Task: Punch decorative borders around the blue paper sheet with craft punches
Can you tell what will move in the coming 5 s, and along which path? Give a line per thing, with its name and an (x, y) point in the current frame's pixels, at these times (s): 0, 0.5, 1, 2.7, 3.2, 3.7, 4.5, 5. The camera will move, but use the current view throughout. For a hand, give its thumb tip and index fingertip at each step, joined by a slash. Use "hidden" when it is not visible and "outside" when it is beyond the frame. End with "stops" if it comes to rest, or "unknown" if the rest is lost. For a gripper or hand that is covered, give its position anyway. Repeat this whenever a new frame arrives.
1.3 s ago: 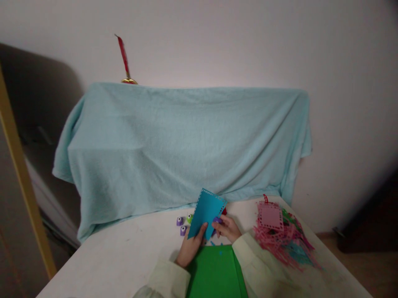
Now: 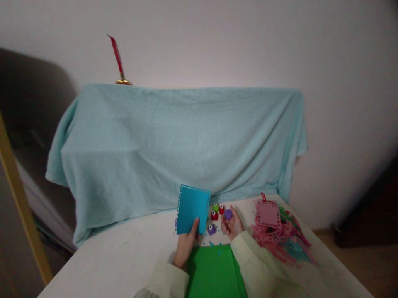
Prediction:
left hand: (197, 221)/(197, 231) (198, 220)/(197, 221) (198, 221)/(199, 224) (197, 222)/(197, 231) (198, 222)/(197, 230) (198, 221)/(198, 224) (198, 221)/(197, 226) unknown
right hand: (231, 206)/(223, 219) (231, 205)/(223, 220) (230, 204)/(223, 218) (230, 206)/(228, 209) (222, 212)/(226, 210) (221, 215)/(223, 214) (218, 219)/(223, 223) (220, 216)/(225, 222)

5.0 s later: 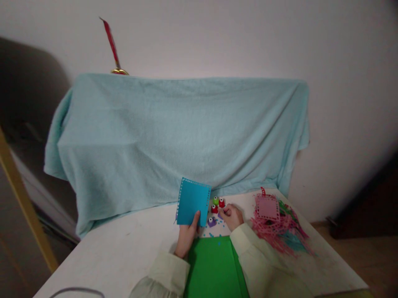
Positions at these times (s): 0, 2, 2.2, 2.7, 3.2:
right hand: (220, 209)/(224, 215) (212, 219)/(211, 217) stops

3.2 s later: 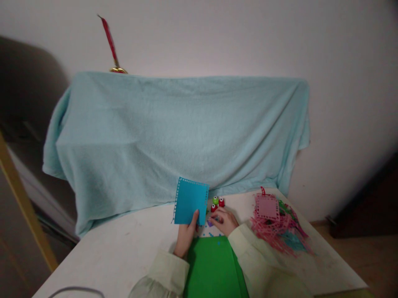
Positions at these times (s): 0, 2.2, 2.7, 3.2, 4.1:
left hand: (197, 214)/(196, 223) (197, 214)/(198, 215) unknown
right hand: (211, 219)/(211, 219) (216, 216)/(211, 212) (218, 210)/(216, 211) (215, 211)/(218, 202) (212, 215)/(214, 207)

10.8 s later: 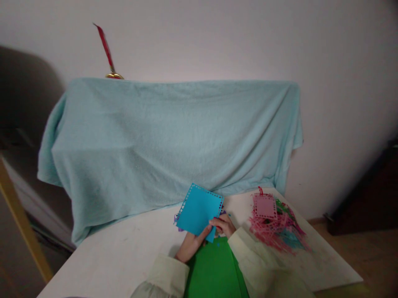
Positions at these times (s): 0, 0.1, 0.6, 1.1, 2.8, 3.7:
left hand: (209, 227)/(209, 232) (209, 227)/(209, 233) (207, 222)/(209, 231) stops
right hand: (211, 221)/(220, 229) (211, 221)/(220, 229) (209, 222)/(218, 229) (209, 222)/(216, 229) (212, 215)/(216, 225) (211, 219)/(213, 221)

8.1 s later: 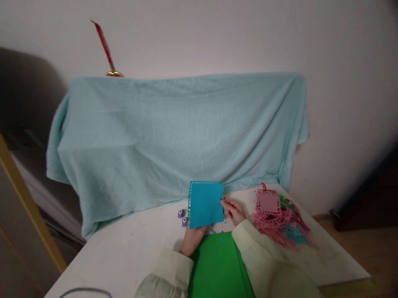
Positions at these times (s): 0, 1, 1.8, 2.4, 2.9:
blue paper sheet: (206, 204) (198, 204) stops
red craft punch: (229, 214) (227, 215) (223, 218) stops
left hand: (209, 219)/(206, 211) (207, 216)/(206, 230) stops
right hand: (224, 202)/(222, 203) (220, 204)/(218, 207) (215, 212)/(218, 216) stops

